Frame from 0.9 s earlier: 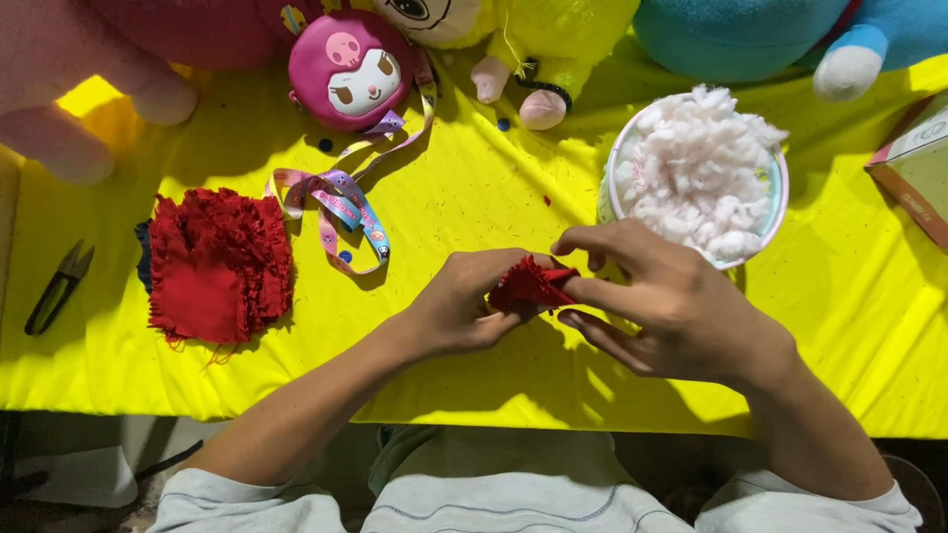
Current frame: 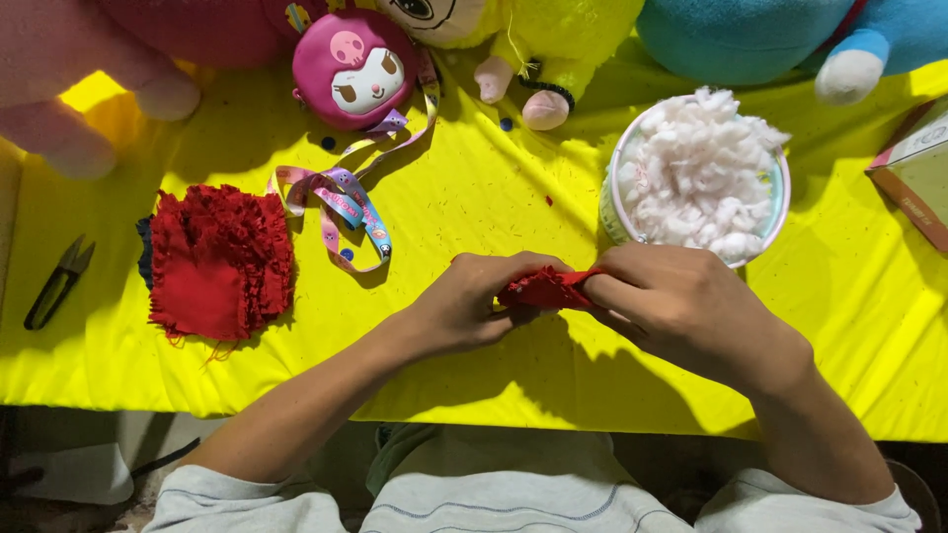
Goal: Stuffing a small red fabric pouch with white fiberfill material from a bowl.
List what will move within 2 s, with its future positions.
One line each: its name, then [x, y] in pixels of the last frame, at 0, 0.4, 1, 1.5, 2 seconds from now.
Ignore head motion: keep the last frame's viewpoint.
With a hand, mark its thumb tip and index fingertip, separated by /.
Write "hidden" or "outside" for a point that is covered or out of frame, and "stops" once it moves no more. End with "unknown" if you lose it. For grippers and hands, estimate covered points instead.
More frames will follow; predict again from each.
left hand: [533, 309]/[560, 271] [540, 313]/[566, 283] [544, 316]/[568, 284] stops
right hand: [586, 294]/[610, 297] [583, 311]/[590, 296] [597, 307]/[610, 303] [587, 309]/[599, 292] [591, 310]/[600, 301]

